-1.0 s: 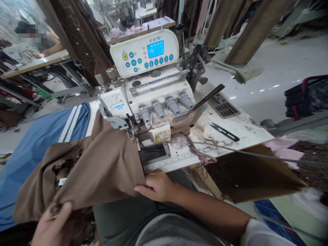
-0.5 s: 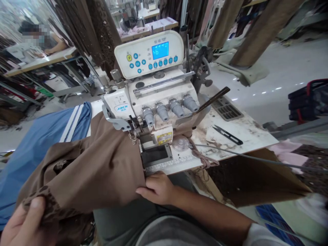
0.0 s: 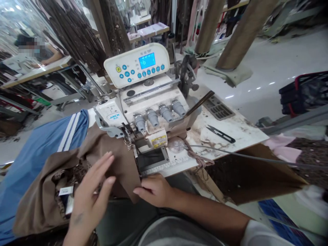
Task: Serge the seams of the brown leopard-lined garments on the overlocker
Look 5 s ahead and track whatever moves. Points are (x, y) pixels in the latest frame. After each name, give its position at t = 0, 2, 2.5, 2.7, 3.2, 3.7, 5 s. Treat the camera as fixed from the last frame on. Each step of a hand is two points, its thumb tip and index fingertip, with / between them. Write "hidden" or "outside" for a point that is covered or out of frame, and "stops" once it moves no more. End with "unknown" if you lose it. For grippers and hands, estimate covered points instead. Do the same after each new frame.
brown leopard-lined garment: (82, 174) (90, 187) (125, 230) (138, 221) (111, 229) (124, 184) (125, 179)
left hand: (108, 175)/(106, 156) (119, 221)/(119, 224) (112, 208)/(105, 205) (69, 245)/(73, 230) (87, 192)/(102, 185) (118, 165)/(118, 150) (121, 143)/(118, 142)
right hand: (134, 191)/(148, 196) (132, 166)/(136, 165) unknown

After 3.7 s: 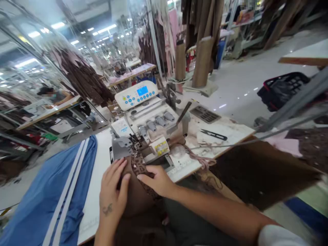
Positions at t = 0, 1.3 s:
left hand: (129, 174)/(128, 160) (130, 153)/(127, 154)
right hand: (136, 176)/(140, 181) (143, 182)/(160, 188)

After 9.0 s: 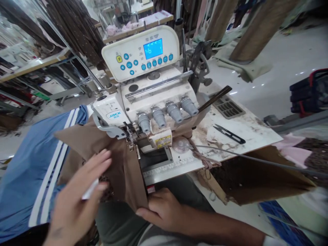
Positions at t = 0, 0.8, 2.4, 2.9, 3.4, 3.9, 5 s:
brown leopard-lined garment: (110, 167) (102, 155) (92, 160) (129, 214) (124, 245) (112, 206) (117, 199)
right hand: (136, 213)/(150, 216) (130, 171)/(150, 181) (135, 177)/(135, 176) unknown

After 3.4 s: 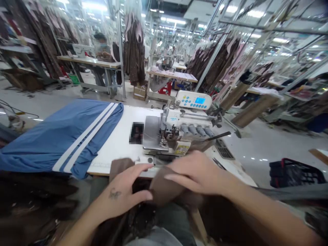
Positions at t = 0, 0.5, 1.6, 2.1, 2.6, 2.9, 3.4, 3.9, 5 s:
brown leopard-lined garment: (156, 191) (144, 172) (149, 169) (151, 165) (153, 163) (152, 162) (153, 155) (148, 157) (148, 156)
left hand: (147, 192)/(152, 175) (151, 149)/(157, 139) (157, 143)/(166, 139) (156, 143)/(160, 145) (155, 144)/(160, 144) (156, 141)/(156, 140) (156, 133)/(154, 133) (131, 137)/(133, 130) (132, 135)/(133, 130)

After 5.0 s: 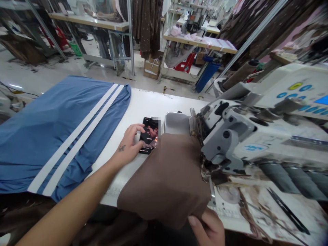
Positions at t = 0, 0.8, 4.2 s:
brown leopard-lined garment: (167, 183) (165, 183) (168, 197)
left hand: (142, 142)/(144, 134) (141, 141)/(143, 133) (145, 241)/(147, 210)
right hand: (190, 213)/(184, 217) (189, 212)/(183, 217) (200, 227)/(188, 228)

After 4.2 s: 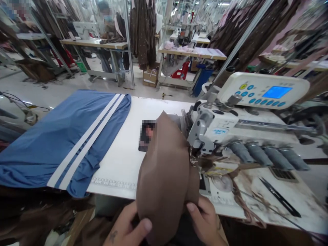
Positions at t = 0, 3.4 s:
brown leopard-lined garment: (165, 184) (173, 196)
right hand: (189, 202)/(182, 207) (207, 217)/(191, 199)

